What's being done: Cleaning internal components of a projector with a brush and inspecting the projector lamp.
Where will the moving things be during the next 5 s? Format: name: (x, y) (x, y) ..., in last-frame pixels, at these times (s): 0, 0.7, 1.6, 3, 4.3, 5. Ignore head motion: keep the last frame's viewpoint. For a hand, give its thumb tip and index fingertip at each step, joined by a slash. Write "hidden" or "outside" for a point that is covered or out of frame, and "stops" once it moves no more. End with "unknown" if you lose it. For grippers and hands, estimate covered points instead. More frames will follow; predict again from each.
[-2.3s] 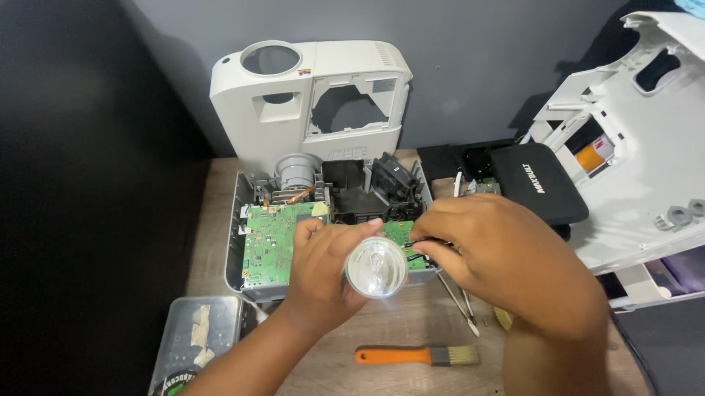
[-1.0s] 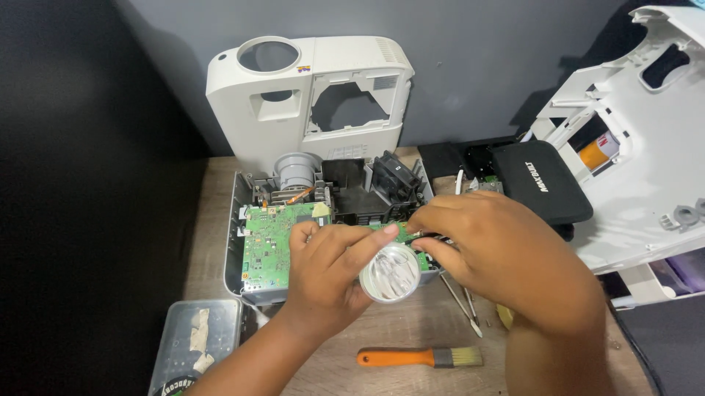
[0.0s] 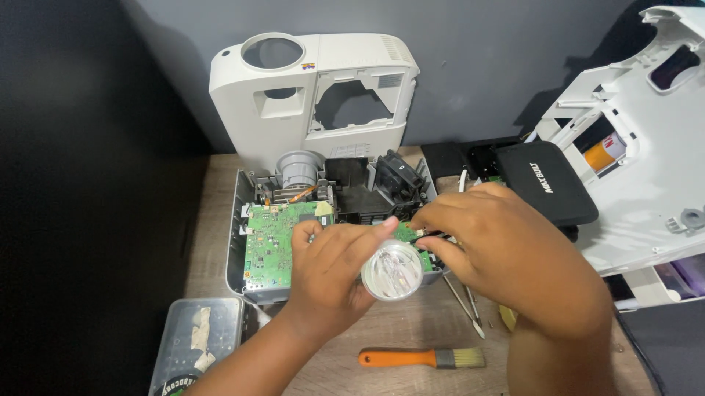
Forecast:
projector lamp with glass reflector and wires: (392, 271) (389, 267) (388, 269) (383, 253) (391, 265) (388, 258)
left hand: (390, 259)/(390, 222) (394, 260)/(380, 230) (394, 264)/(381, 233) (406, 277)/(359, 248) (400, 261)/(362, 255) (396, 278)/(362, 232)
right hand: (421, 244)/(417, 234) (423, 242)/(416, 233) (425, 243)/(416, 235) (423, 237)/(424, 230) (423, 244)/(430, 236) (387, 316)/(370, 214)

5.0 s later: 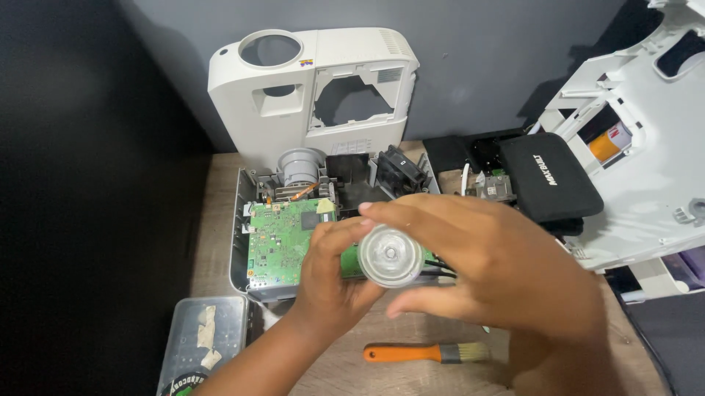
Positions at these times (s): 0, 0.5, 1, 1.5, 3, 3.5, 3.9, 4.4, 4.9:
projector lamp with glass reflector and wires: (390, 255) (453, 208) (482, 198) (451, 206) (463, 229) (470, 218) (479, 213) (497, 211) (495, 210)
left hand: (398, 275)/(363, 230) (457, 336)/(426, 289) (586, 361)/(583, 261) (567, 366)/(569, 279) unknown
right hand: (389, 314)/(370, 212) (410, 271)/(482, 203) (426, 260)/(513, 195) (407, 267)/(473, 196) (419, 300)/(479, 218) (424, 280)/(480, 212) (428, 272)/(492, 206) (442, 268)/(513, 202) (445, 269)/(510, 209)

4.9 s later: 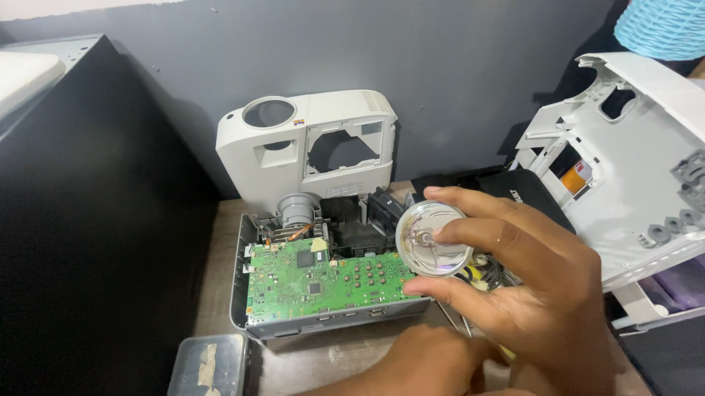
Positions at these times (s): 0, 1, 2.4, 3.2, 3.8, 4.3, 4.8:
projector lamp with glass reflector and wires: (434, 239) (445, 237) (395, 260) (395, 259) (385, 262) stops
left hand: (494, 388)/(510, 366) (427, 286)/(415, 226) (382, 309)/(386, 275) (381, 306)/(385, 272) (393, 295)/(368, 231) (395, 294)/(364, 235) (394, 295)/(362, 236)
right hand: (400, 290)/(442, 238) (414, 276)/(446, 219) (398, 287)/(396, 245) (399, 290)/(400, 246) (411, 295)/(401, 243) (415, 267)/(408, 275) (409, 277)/(411, 276)

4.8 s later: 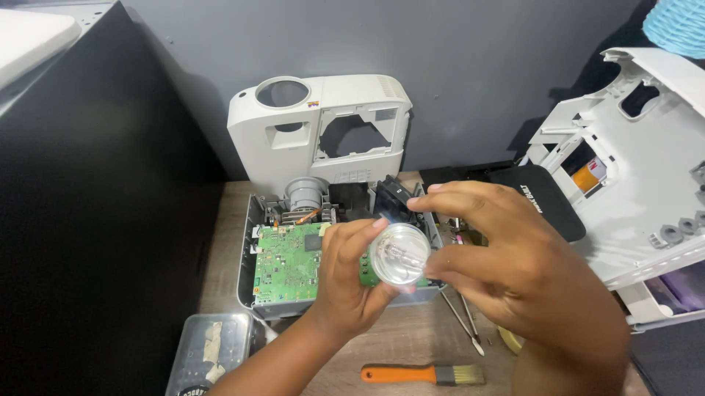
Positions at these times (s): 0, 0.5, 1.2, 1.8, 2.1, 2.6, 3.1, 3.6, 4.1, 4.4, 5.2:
projector lamp with glass reflector and wires: (400, 254) (406, 270) (421, 292) (411, 278) (409, 276) (409, 276) (412, 275) (413, 274) (412, 271) (405, 261) (410, 261)
left hand: (410, 286)/(380, 226) (404, 306)/(397, 234) (420, 326)/(427, 256) (400, 316)/(411, 245) (397, 313)/(409, 240) (396, 308)/(410, 236) (396, 306)/(409, 238) (396, 305)/(411, 238) (403, 304)/(405, 237) (400, 296)/(393, 227) (403, 280)/(385, 236)
right hand: (430, 269)/(433, 268) (429, 250)/(431, 225) (419, 259)/(415, 237) (438, 261)/(431, 256) (425, 273)/(426, 270) (428, 266)/(418, 270) (425, 270)/(423, 266) (423, 269)/(426, 265) (423, 265)/(423, 264) (423, 262)/(419, 242) (404, 295)/(399, 241)

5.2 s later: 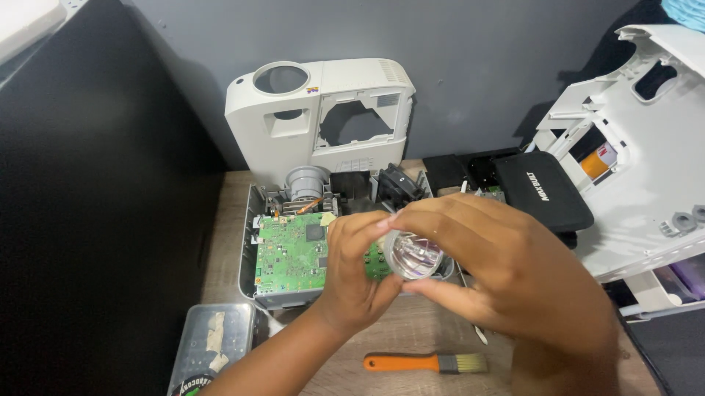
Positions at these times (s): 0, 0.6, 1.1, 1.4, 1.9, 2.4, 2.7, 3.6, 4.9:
projector lamp with glass reflector and wires: (412, 252) (415, 247) (425, 245) (430, 243) (430, 234) (429, 231) (430, 232) (425, 236) (437, 239)
left hand: (406, 271)/(387, 227) (394, 258)/(396, 221) (406, 261)/(399, 226) (410, 261)/(398, 224) (406, 265)/(401, 232) (398, 266)/(400, 234) (395, 266)/(399, 236) (382, 261)/(401, 245) (393, 259)/(396, 251)
right hand: (407, 286)/(400, 232) (442, 273)/(408, 224) (433, 264)/(416, 229) (438, 266)/(419, 223) (438, 266)/(420, 210) (438, 261)/(419, 201) (439, 265)/(421, 204) (420, 279)/(420, 201) (430, 279)/(426, 206)

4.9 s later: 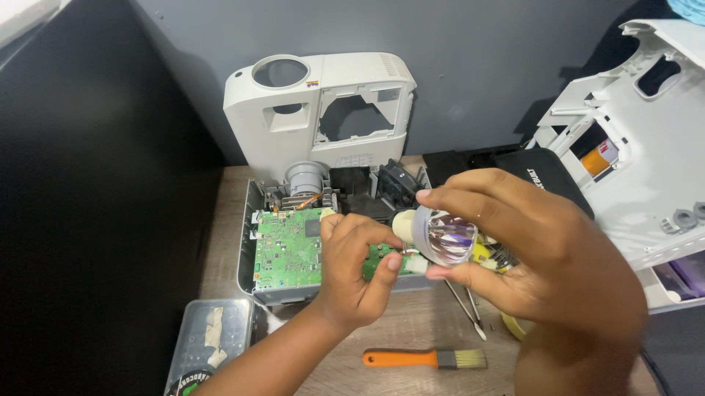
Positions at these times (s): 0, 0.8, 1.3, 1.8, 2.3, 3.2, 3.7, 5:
projector lamp with glass reflector and wires: (439, 234) (434, 232) (434, 227) (419, 245) (422, 235) (420, 232) (422, 235) (611, 316)
left hand: (394, 255)/(397, 247) (391, 246)/(393, 245) (395, 245)/(393, 241) (405, 252)/(400, 220) (408, 254)/(402, 226) (406, 253)/(397, 220) (412, 258)/(403, 229) (503, 370)/(497, 317)
right hand: (432, 275)/(429, 201) (429, 273)/(432, 204) (436, 260)/(434, 201) (412, 271)/(404, 218) (434, 244)/(440, 231) (445, 226)/(443, 224) (442, 226)/(446, 225) (608, 358)/(613, 289)

